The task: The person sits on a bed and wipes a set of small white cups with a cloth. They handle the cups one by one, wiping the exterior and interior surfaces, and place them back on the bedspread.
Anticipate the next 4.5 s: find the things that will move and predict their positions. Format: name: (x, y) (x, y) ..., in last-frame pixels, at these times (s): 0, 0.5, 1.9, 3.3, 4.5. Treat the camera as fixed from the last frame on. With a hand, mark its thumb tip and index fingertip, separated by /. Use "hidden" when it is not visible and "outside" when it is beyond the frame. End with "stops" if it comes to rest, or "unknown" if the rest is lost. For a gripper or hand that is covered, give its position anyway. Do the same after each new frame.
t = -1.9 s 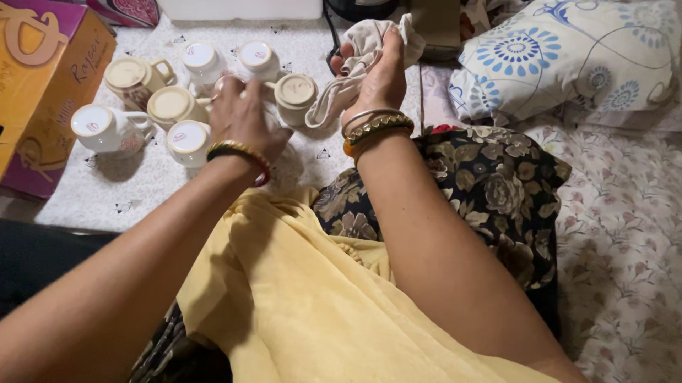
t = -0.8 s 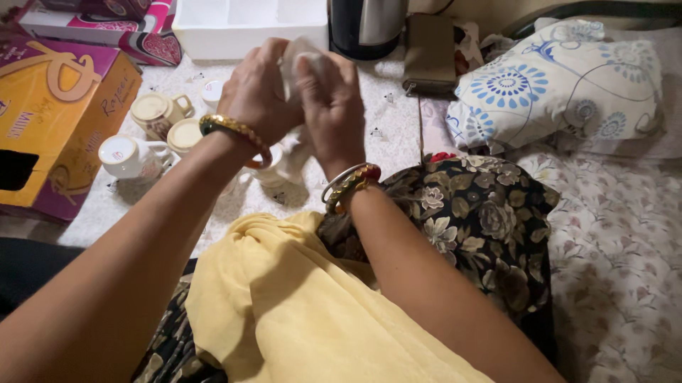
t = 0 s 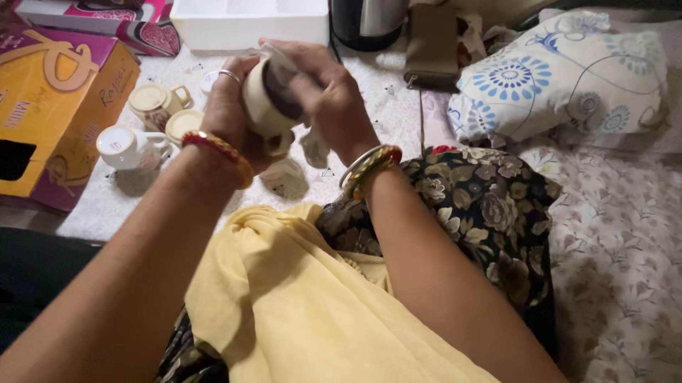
off-white wiping cloth: (293, 90) (311, 154) (333, 116) (332, 102) (274, 143)
beige cup with brown print: (269, 98) (299, 82) (278, 20) (301, 117) (301, 117)
white cup with red print: hidden hidden hidden (254, 118) (249, 96)
left hand: (252, 57)/(286, 74) (306, 65)/(290, 53) (304, 28)/outside (269, 129)/(255, 109) (247, 76)/(251, 75)
right hand: (298, 78)/(283, 61) (283, 85)/(294, 71) (336, 61)/(330, 77) (339, 88)/(332, 78) (294, 76)/(259, 97)

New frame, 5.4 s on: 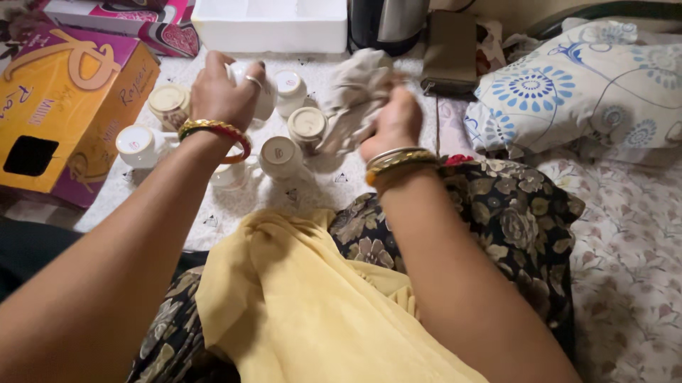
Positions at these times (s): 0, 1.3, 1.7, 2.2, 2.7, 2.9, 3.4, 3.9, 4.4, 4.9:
off-white wiping cloth: (355, 94) (368, 85) (344, 88) (297, 85) (269, 110) (270, 159) (323, 120) (372, 84) (369, 82) (360, 88)
white cup with red print: (252, 91) hidden hidden hidden hidden hidden hidden (262, 125) stops
white cup with red print: (289, 90) (295, 83) (309, 65) (278, 85) (257, 120) (257, 127) (282, 134) (287, 63) (293, 90) (288, 88)
left hand: (263, 66)/(234, 62) (299, 78)/(297, 60) (309, 39)/(298, 46) (274, 42)/(288, 57) (250, 88)/(269, 111) (239, 91)/(254, 99) (281, 97)/(298, 110) (305, 61)/(266, 40) (314, 98)/(286, 86) (176, 101)/(152, 60)
right hand: (396, 87)/(381, 87) (413, 64)/(391, 60) (362, 56)/(343, 69) (281, 77)/(280, 111) (241, 126)/(265, 137) (258, 107)/(260, 132) (309, 71)/(304, 118) (427, 57)/(397, 61) (426, 53)/(392, 60) (413, 60)/(383, 63)

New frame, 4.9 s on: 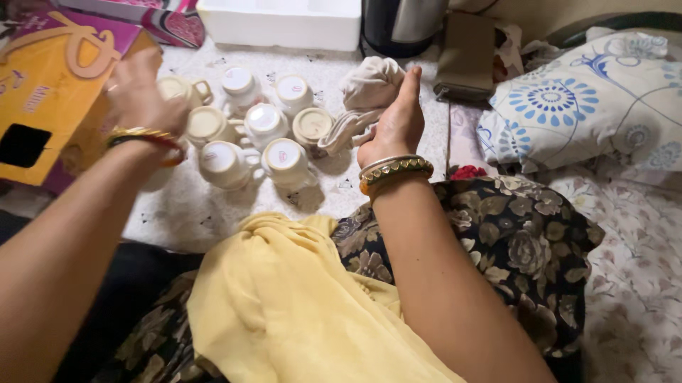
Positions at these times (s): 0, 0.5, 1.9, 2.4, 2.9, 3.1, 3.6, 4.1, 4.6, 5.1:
off-white wiping cloth: (365, 94) (347, 138) (254, 157) (188, 139) (255, 161) (239, 109) (254, 180) (264, 140) (273, 99) (330, 137)
white cup with red print: (143, 143) (143, 151) (130, 214) (119, 189) (254, 119) (235, 118) (253, 120) (282, 177) (239, 143) (146, 108)
left hand: (179, 98)/(156, 55) (170, 167)/(141, 126) (175, 116)/(216, 141) (168, 87)/(204, 117) (238, 77)/(241, 77) (226, 77)/(246, 98) (225, 87)/(236, 99) (260, 134)/(293, 146) (263, 135)/(226, 116) (114, 88)/(151, 87)
right hand: (420, 67)/(390, 69) (391, 99)/(361, 107) (247, 116)/(246, 142) (156, 220)/(180, 170) (272, 67)/(245, 111) (219, 150)/(237, 140) (243, 128)/(238, 133) (291, 93)/(305, 106) (289, 114)/(278, 115) (341, 85)/(319, 114)

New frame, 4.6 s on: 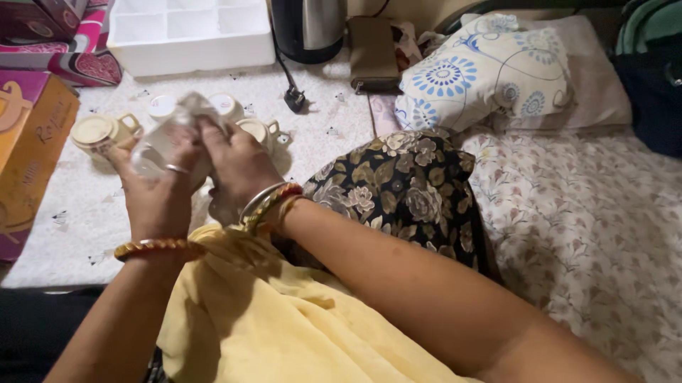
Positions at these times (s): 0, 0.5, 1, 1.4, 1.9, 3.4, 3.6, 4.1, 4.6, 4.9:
off-white wiping cloth: (194, 115) (256, 141) (257, 137) (249, 144) (239, 143) (263, 168) (257, 165) (274, 127) (271, 136) (239, 138)
white cup with red print: (162, 151) (72, 137) (97, 188) (100, 185) (103, 182) (108, 168) stops
white cup with red print: hidden (229, 179) (229, 179) (229, 179) (229, 179) (229, 179) (229, 179) (229, 179) (232, 192) (205, 149)
left hand: (189, 146)/(152, 137) (33, 126)/(72, 123) (127, 193)/(73, 182) (126, 190)/(75, 184) (145, 212)/(84, 187) (193, 216)/(108, 197) (193, 215)/(115, 197) (248, 204)/(216, 144) (242, 215)/(235, 175) (191, 129)/(197, 134)
right hand: (210, 125)/(203, 129) (255, 94)/(242, 123) (262, 89)/(249, 115) (250, 97)/(238, 124) (237, 96)/(222, 121) (249, 159)/(270, 143) (241, 156)/(248, 154) (269, 125)/(290, 115) (262, 118)/(272, 119) (238, 108)/(239, 115)

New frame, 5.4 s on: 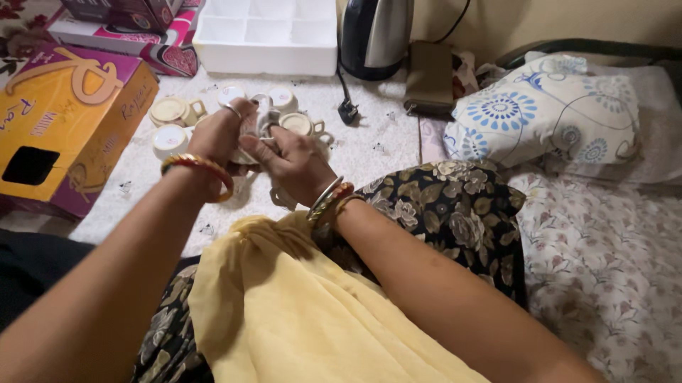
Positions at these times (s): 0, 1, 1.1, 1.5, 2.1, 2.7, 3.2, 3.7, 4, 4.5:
off-white wiping cloth: (266, 126) (268, 190) (271, 194) (223, 171) (326, 161) (323, 144) (321, 131) (315, 136) (307, 100) (253, 97)
white cup with red print: (249, 136) (250, 157) (256, 168) (221, 178) (263, 170) (269, 154) stops
beige cup with brown print: (172, 113) (172, 113) (172, 113) (172, 113) (172, 113) (172, 113) (183, 97) (174, 71) (231, 96) (239, 109)
left hand: (249, 102)/(260, 118) (241, 147)/(241, 141) (248, 153)/(247, 149) (197, 151)/(232, 174) (280, 181)/(255, 146) (244, 101)/(219, 91) (194, 113)/(176, 85) (190, 83)/(160, 51) (229, 89)/(213, 76) (250, 69)/(257, 97)
right hand: (248, 141)/(271, 160) (253, 139)/(251, 152) (256, 133)/(253, 150) (195, 204)/(227, 190) (359, 122)/(342, 135) (352, 105)/(333, 121) (353, 88)/(332, 105) (337, 101)/(315, 108) (303, 108)/(320, 85) (267, 114)/(261, 111)

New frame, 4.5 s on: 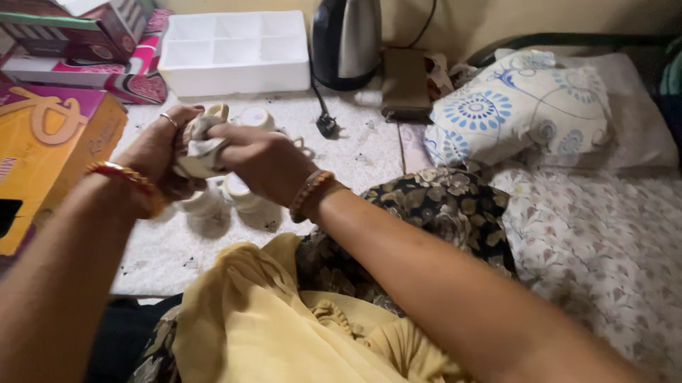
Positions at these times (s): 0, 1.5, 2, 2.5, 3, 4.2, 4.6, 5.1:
off-white wiping cloth: (206, 140) (230, 127) (245, 104) (206, 126) (258, 125) (287, 171) (259, 125) (275, 126)
beige cup with brown print: (198, 149) (182, 141) (209, 144) (205, 179) (220, 144) (247, 172) (244, 172) (246, 178)
left hand: (200, 111)/(212, 138) (154, 122)/(190, 120) (181, 121)/(221, 127) (187, 168)/(211, 149) (236, 128)/(219, 139) (235, 182)/(246, 167) (255, 189)/(263, 175) (243, 186)/(256, 171)
right hand: (223, 155)/(215, 154) (245, 120)/(237, 114) (235, 129)/(225, 132) (200, 149)/(212, 141) (247, 119)/(240, 145) (264, 135)/(260, 145) (255, 142)/(251, 147) (260, 129)/(270, 133)

